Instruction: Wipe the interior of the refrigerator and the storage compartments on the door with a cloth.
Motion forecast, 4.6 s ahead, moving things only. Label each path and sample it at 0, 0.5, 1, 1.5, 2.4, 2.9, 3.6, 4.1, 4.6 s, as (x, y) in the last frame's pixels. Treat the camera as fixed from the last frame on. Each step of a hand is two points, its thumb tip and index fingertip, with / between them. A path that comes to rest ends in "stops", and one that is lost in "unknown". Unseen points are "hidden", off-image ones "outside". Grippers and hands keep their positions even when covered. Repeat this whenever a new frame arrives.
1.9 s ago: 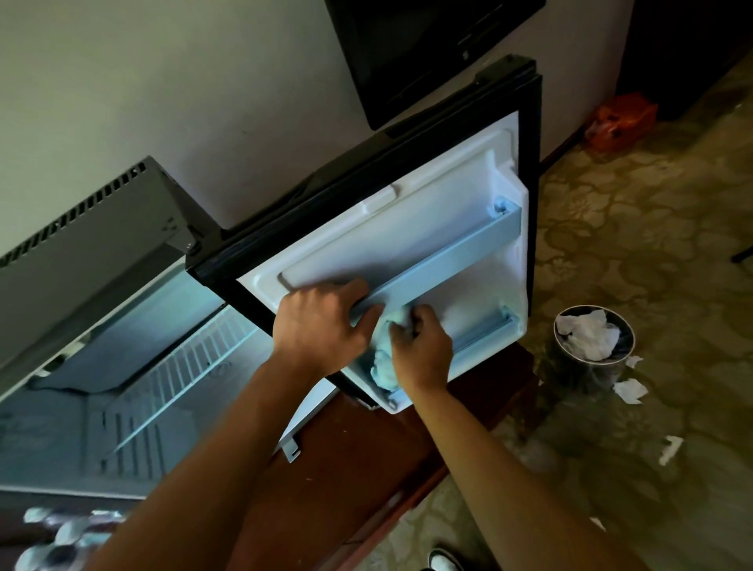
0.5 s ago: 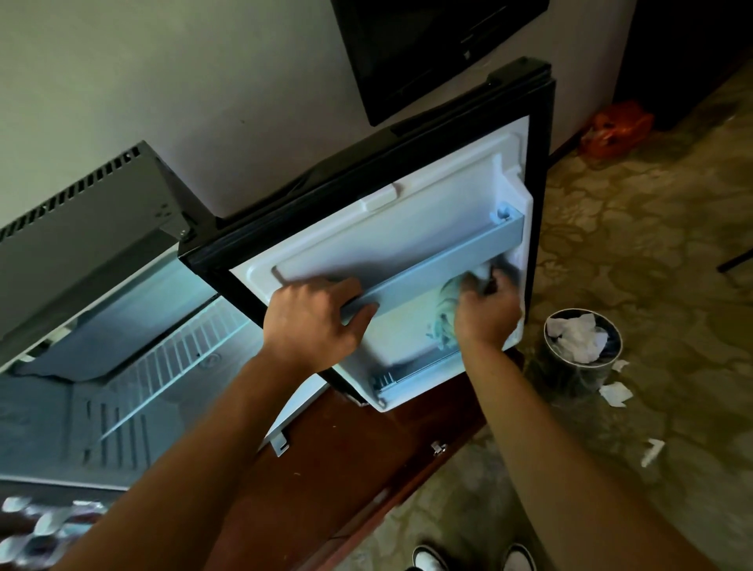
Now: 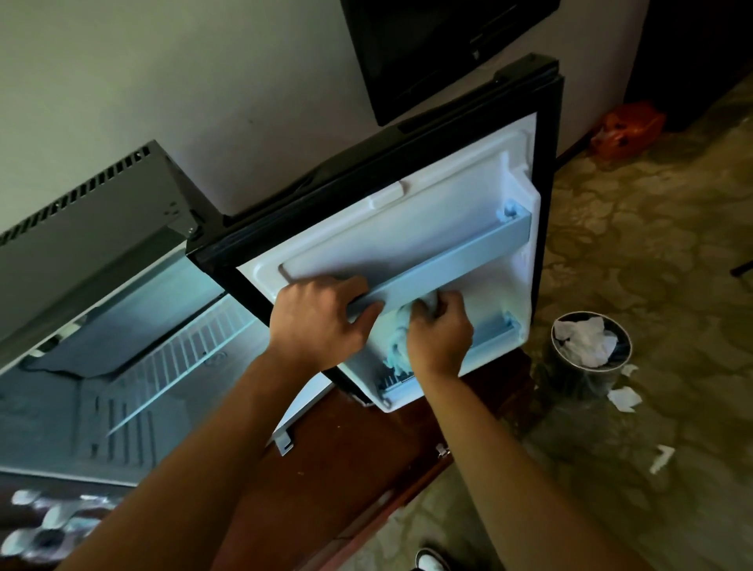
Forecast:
light blue cloth: (402, 336) (458, 303) (398, 335) (455, 310) (481, 311) (383, 361) (470, 325) (435, 353) (398, 382)
mini fridge door: (402, 239) (398, 240) (399, 238) (401, 239) (402, 244) (400, 247) (389, 247) (382, 244) (380, 246)
right hand: (421, 303)/(428, 301) (487, 270)/(496, 265) (419, 302)/(430, 295) (477, 288)/(485, 288) (494, 296)/(507, 288) (387, 349)/(396, 348) (491, 301)/(504, 297) unknown

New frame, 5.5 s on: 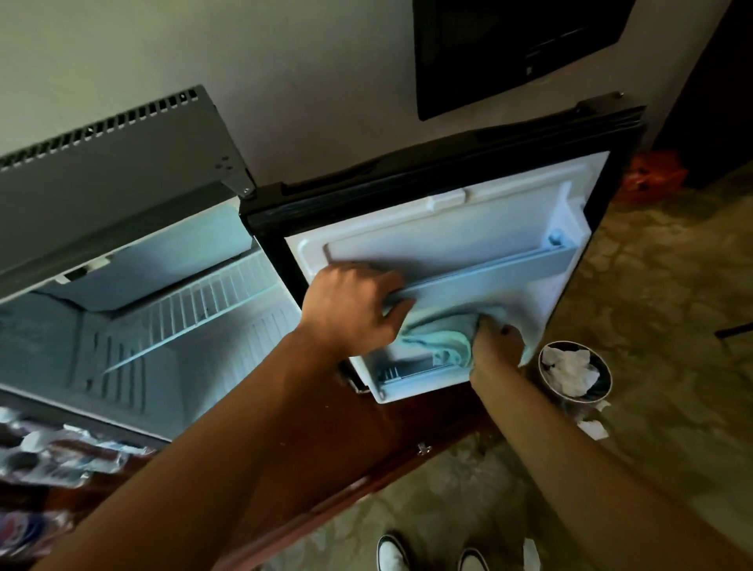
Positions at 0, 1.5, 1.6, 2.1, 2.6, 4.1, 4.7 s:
light blue cloth: (453, 336) (494, 298) (497, 298) (488, 337) (486, 306) (581, 294) (593, 295)
mini fridge door: (441, 253) (448, 234) (448, 234) (453, 233) (454, 232) (472, 254) (479, 258)
left hand: (408, 298)/(386, 299) (486, 261)/(463, 265) (486, 264)/(463, 266) (488, 267)/(464, 271) (487, 267)/(466, 270) (546, 270)/(523, 273) (551, 282)/(526, 280)
right hand: (485, 316)/(486, 322) (522, 278)/(517, 283) (522, 278)/(520, 284) (515, 324)/(512, 334) (518, 274)/(515, 281) (598, 244)/(589, 249) (610, 247)/(597, 254)

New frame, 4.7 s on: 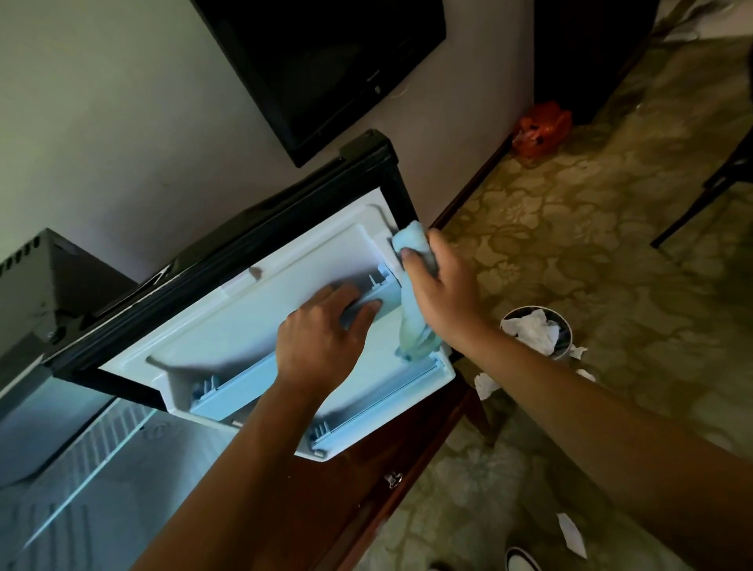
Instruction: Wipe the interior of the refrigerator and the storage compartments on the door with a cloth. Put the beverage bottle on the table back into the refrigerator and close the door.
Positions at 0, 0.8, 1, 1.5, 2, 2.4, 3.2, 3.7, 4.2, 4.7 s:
light blue cloth: (414, 294) (443, 351) (442, 354) (462, 426) (441, 469) outside outside outside outside outside
mini fridge door: (286, 308) (276, 302) (276, 307) (291, 313) (316, 345) (228, 406) stops
left hand: (373, 298)/(359, 302) (376, 315)/(360, 312) (376, 323)/(358, 325) (377, 336)/(359, 343) (337, 403)/(348, 364) outside outside outside outside outside
right hand: (405, 249)/(405, 256) (434, 325)/(436, 331) (439, 335)/(439, 323) (468, 391)/(467, 389) (450, 432)/(461, 418) (271, 561)/(269, 550) outside outside outside outside

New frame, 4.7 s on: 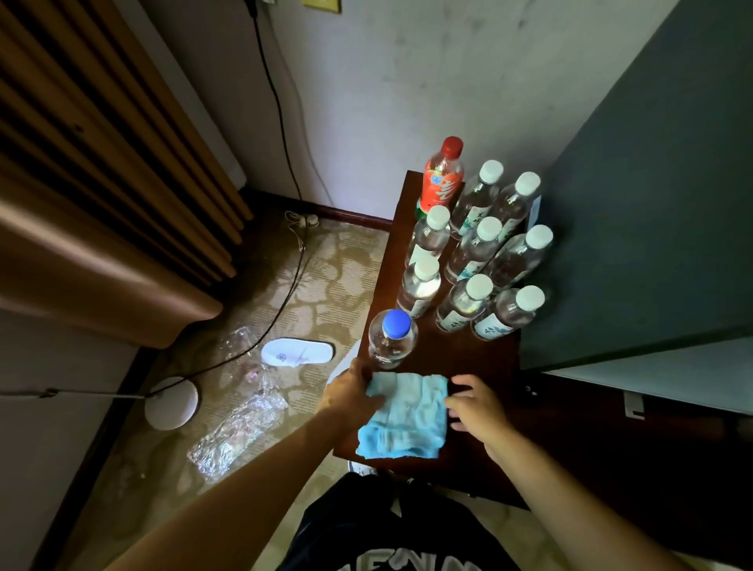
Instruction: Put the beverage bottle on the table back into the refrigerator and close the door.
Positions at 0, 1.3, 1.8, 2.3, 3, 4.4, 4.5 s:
light blue cloth: (404, 414) (425, 424) stops
Pepsi bottle with blue cap: (392, 339) (620, 393) outside outside outside outside outside
left hand: (385, 395)/(369, 368) (551, 418)/(528, 337) outside outside outside (481, 345)/(482, 328) (479, 351)/(479, 327)
right hand: (447, 400)/(449, 382) outside/(745, 376) outside outside outside (512, 307)/(523, 275) (512, 311)/(523, 284)

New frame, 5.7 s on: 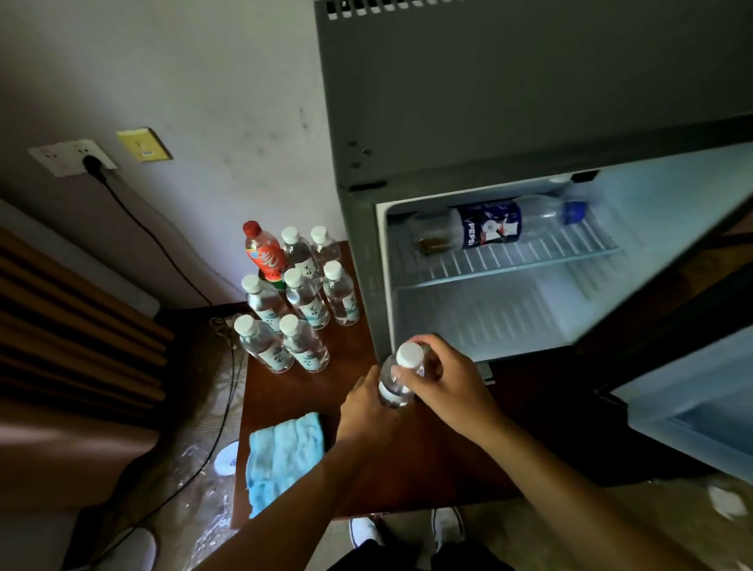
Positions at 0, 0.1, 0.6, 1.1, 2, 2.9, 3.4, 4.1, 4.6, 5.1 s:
clear bottle with white cap: (400, 376) (409, 372) (441, 350) (426, 334) (406, 292) hidden hidden hidden hidden hidden
left hand: (417, 396)/(396, 367) (426, 394)/(402, 362) (454, 380)/(419, 346) (398, 340)/(371, 341) (399, 330)/(369, 306) (399, 331)/(368, 305) (397, 331)/(370, 310) (333, 388)/(332, 382) (283, 373)/(282, 364) (296, 384)/(285, 353)
right hand: (394, 370)/(404, 349) (406, 376)/(410, 349) (429, 363)/(430, 339) (408, 346)/(420, 319) (391, 306)/(406, 294) unknown

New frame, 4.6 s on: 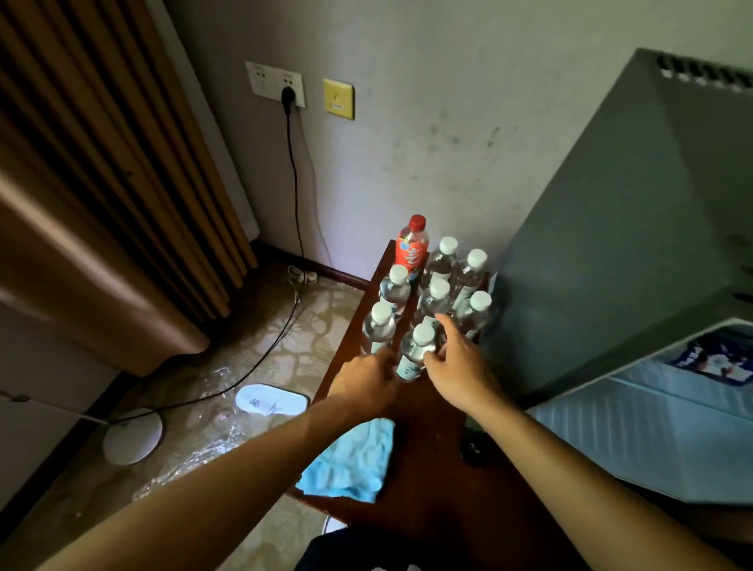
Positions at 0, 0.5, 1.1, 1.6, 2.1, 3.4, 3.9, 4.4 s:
clear bottle with white cap: (415, 352) (416, 362) (453, 423) (512, 464) (554, 451) (563, 372) (562, 358) hidden
left hand: (399, 377)/(397, 366) (400, 392)/(398, 355) (440, 455)/(438, 403) (507, 502)/(504, 439) (564, 491)/(536, 444) (527, 400)/(492, 385) stops
right hand: (427, 353)/(433, 312) (409, 357)/(416, 335) (459, 417)/(464, 403) (515, 489)/(532, 476) (553, 476)/(560, 450) (549, 389)/(570, 401) (560, 372)/(563, 382) (567, 374)/(568, 385)

